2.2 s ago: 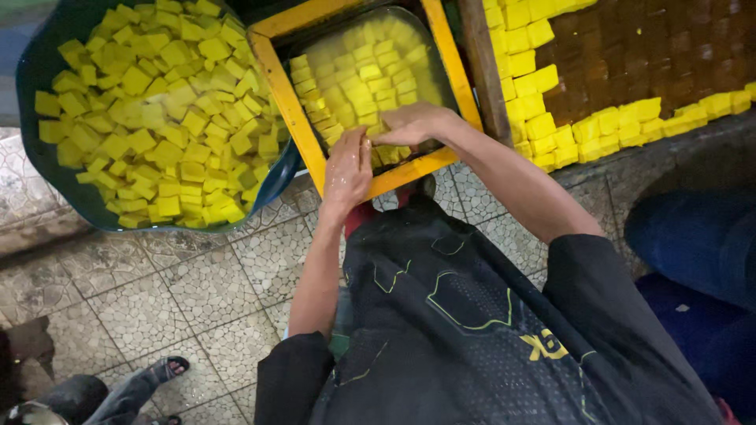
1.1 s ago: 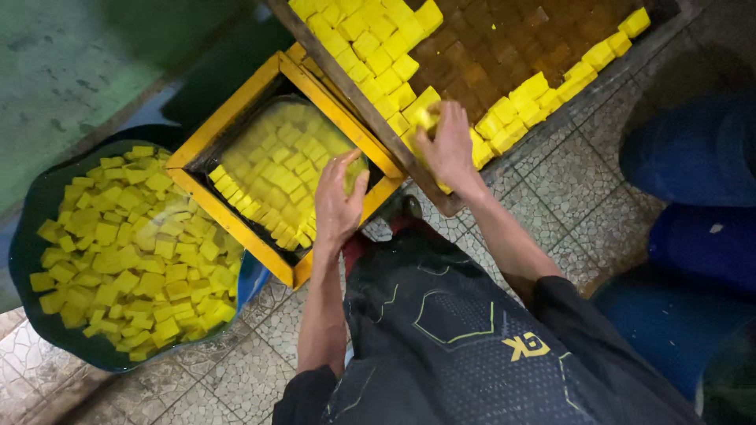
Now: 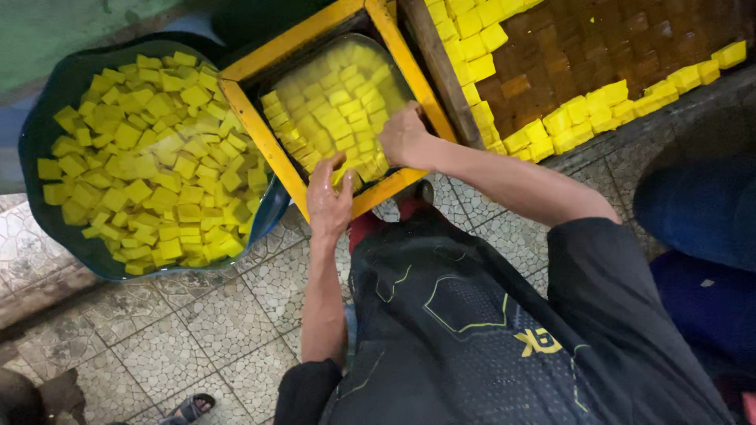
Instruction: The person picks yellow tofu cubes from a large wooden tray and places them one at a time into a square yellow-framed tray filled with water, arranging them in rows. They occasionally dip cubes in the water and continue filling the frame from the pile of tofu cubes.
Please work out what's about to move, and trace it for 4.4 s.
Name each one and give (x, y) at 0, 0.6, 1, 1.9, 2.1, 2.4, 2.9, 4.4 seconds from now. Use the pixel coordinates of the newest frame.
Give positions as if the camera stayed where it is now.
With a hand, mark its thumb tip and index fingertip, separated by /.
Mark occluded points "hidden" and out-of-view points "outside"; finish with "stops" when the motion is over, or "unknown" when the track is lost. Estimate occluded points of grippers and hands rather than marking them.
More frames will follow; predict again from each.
bunch of yellow tofu cubes: (719, 61) (719, 61) (719, 61) (743, 66) (729, 69) (713, 74) (603, 102) hidden
bunch of yellow tofu cubes: (664, 91) (664, 91) (664, 91) (664, 91) (664, 91) (664, 91) (643, 96) (410, 111)
left hand: (352, 173)/(342, 157) (362, 176)/(350, 160) (377, 148)/(364, 127) (466, 144)/(462, 117) (506, 135)/(508, 111) (584, 110)/(581, 93) (538, 96)/(556, 91) (350, 121)/(377, 98)
right hand: (397, 157)/(399, 146) (548, 53)/(551, 45) (713, 47)/(725, 38) (695, 71)/(715, 56) (672, 81)/(688, 69) (644, 87)/(668, 70) (639, 101)/(651, 87) (402, 139)/(383, 93)

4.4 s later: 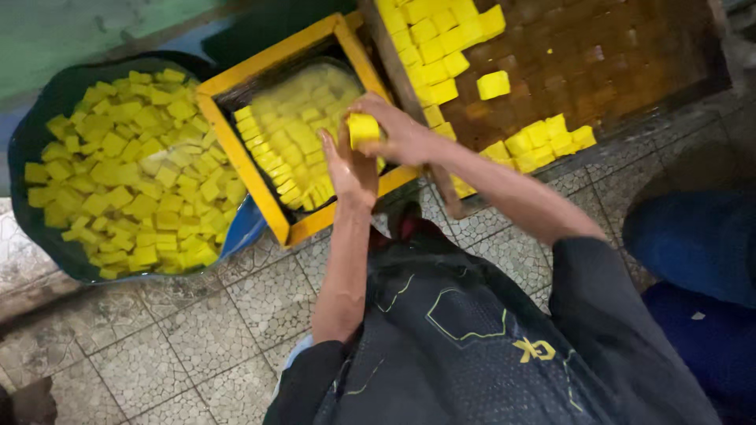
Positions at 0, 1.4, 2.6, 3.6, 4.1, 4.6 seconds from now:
bunch of yellow tofu cubes: (567, 138) (566, 144) (472, 128) hidden hidden hidden
bunch of yellow tofu cubes: (528, 146) (528, 146) (538, 145) (414, 106) (347, 85) (352, 89)
left hand: (321, 139)/(349, 118) (429, 94)/(427, 77) (456, 95)/(475, 102) (286, 149)/(304, 134) (320, 101)/(318, 93) (349, 73)/(340, 60)
right hand: (363, 156)/(346, 114) (574, 147)/(585, 135) (515, 145)/(531, 134) (342, 108)/(317, 91) (373, 91)/(353, 73) (577, 150)/(580, 139)

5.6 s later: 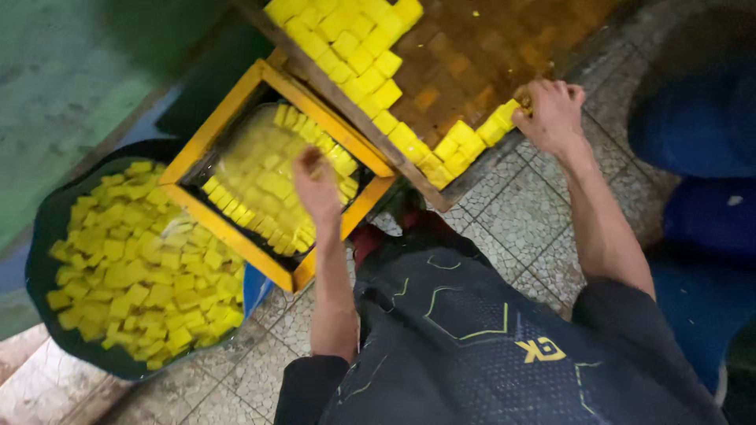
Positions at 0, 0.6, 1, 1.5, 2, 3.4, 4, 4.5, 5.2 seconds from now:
bunch of yellow tofu cubes: (504, 117) (468, 138) (399, 144) (336, 158) (296, 155) hidden hidden hidden hidden
bunch of yellow tofu cubes: (402, 15) (402, 15) (402, 15) (373, 16) (330, 106) hidden hidden hidden hidden
bunch of yellow tofu cubes: hidden hidden hidden hidden hidden (386, 56) (363, 10) outside outside
left hand: (325, 160)/(316, 151) (445, 148)/(437, 132) (379, 132)/(397, 125) (318, 154)/(328, 138) (274, 159)/(287, 138) (198, 261)/(206, 232) (244, 210)/(251, 188) (244, 209)/(249, 191) (267, 133)/(248, 117)
right hand: (515, 114)/(523, 98) (469, 157)/(482, 122) (410, 4)/outside (371, 15)/outside (334, 128)/(326, 82) (367, 56)/(381, 35) (358, 12)/outside outside outside

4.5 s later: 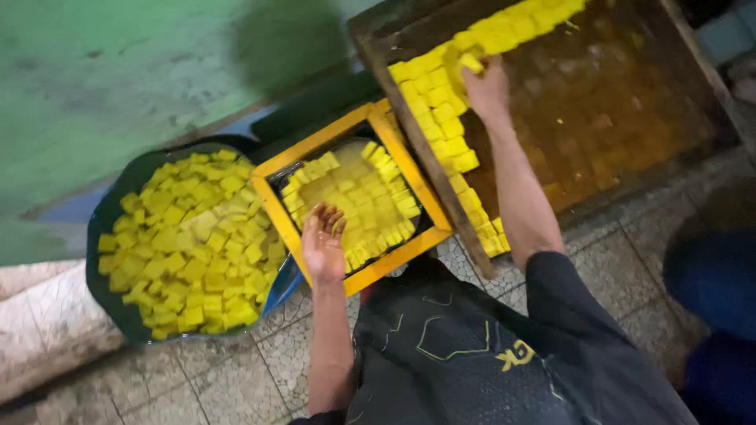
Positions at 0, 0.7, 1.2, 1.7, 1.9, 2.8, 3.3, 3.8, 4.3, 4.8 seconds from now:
bunch of yellow tofu cubes: (471, 63) (454, 74) (348, 151) (342, 156) (347, 150) (347, 150) (347, 150) (347, 150) (347, 150) hidden
left hand: (311, 221)/(319, 207) (352, 165)/(340, 148) (335, 171)/(333, 152) (333, 170)/(333, 152) (338, 167)/(332, 151) (367, 173)/(354, 158) (373, 165)/(357, 155) (354, 179)/(346, 173) (359, 163)/(354, 162) (408, 194)/(397, 184)
right hand: (459, 67)/(476, 58) (439, 80)/(451, 54) (336, 154)/(348, 126) (336, 171)/(348, 131) (352, 184)/(349, 148) (542, 73)/(540, 63) (543, 47)/(539, 42) (570, 34)/(563, 29) (580, 27)/(577, 19) outside

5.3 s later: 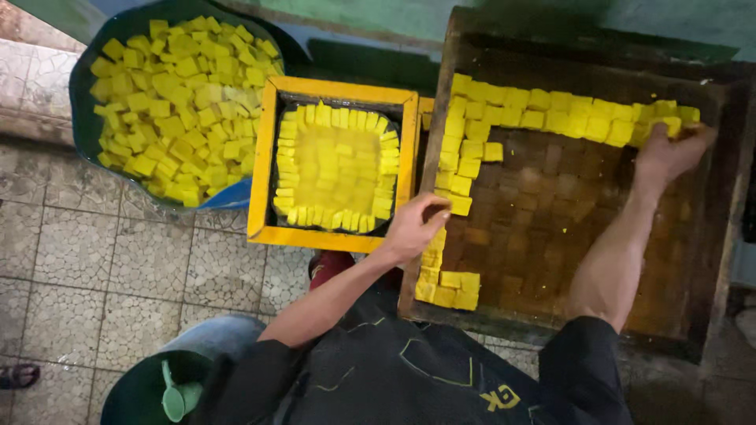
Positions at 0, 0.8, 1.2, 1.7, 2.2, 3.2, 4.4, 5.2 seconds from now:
bunch of yellow tofu cubes: (665, 124) (462, 206) (437, 210) (402, 192) (348, 143) hidden hidden hidden
bunch of yellow tofu cubes: (618, 124) (618, 124) (634, 113) (608, 104) (450, 154) (342, 173) hidden hidden
bunch of yellow tofu cubes: hidden hidden hidden hidden hidden (554, 132) (600, 121) (340, 130)
left hand: (447, 213)/(446, 202) (445, 187)/(463, 191) (420, 190)/(441, 196) (384, 179)/(406, 175) (327, 133)/(352, 125) (285, 154)/(287, 138) (301, 177)/(297, 153) (315, 149)/(321, 141)
right hand: (663, 114)/(705, 113) (703, 101)/(704, 110) (668, 95)/(708, 95) (593, 109)/(628, 93) (404, 176)/(428, 137) (310, 192)/(320, 163) (592, 116)/(618, 118) (354, 127)/(352, 119)

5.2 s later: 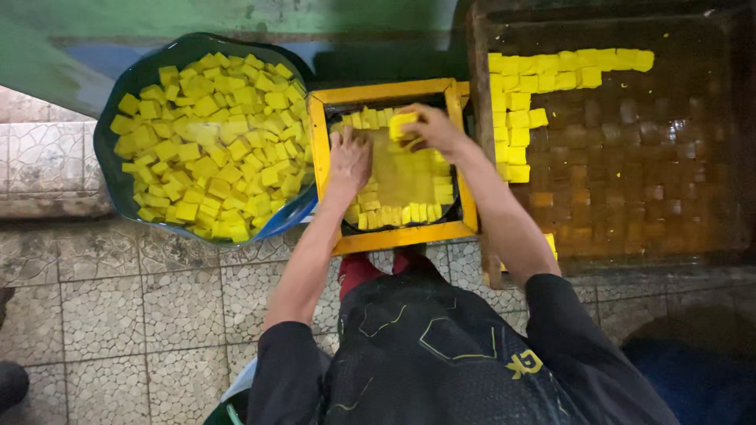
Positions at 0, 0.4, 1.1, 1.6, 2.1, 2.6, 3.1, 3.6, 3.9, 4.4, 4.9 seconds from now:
bunch of yellow tofu cubes: (403, 125) (358, 151) hidden hidden (354, 145) (354, 145) hidden hidden hidden hidden hidden
bunch of yellow tofu cubes: (632, 60) (632, 60) (632, 60) (632, 60) (621, 45) (525, 91) (438, 189) (421, 185) (416, 177) (404, 149) hidden
bunch of yellow tofu cubes: hidden hidden hidden hidden (579, 66) (579, 66) (579, 66) (564, 63) (553, 62) (443, 161) (395, 162)
left hand: (364, 152)/(366, 144) (353, 193)/(350, 176) (382, 170)/(363, 140) (388, 185)/(361, 156) (437, 176)/(427, 156) (495, 106)/(478, 96) (422, 177)/(438, 175) (400, 172)/(418, 168) (396, 170)/(410, 165) (364, 149)/(398, 133) (343, 155)/(356, 136)
right hand: (404, 122)/(396, 115) (360, 156)/(355, 128) (415, 118)/(404, 98) (650, 57)/(676, 57) (610, 38)/(630, 34) (522, 102)/(533, 69) (610, 49)/(631, 52) (567, 48)/(584, 48) (546, 52)/(565, 49) (436, 175)/(447, 139) (383, 169)/(399, 138)

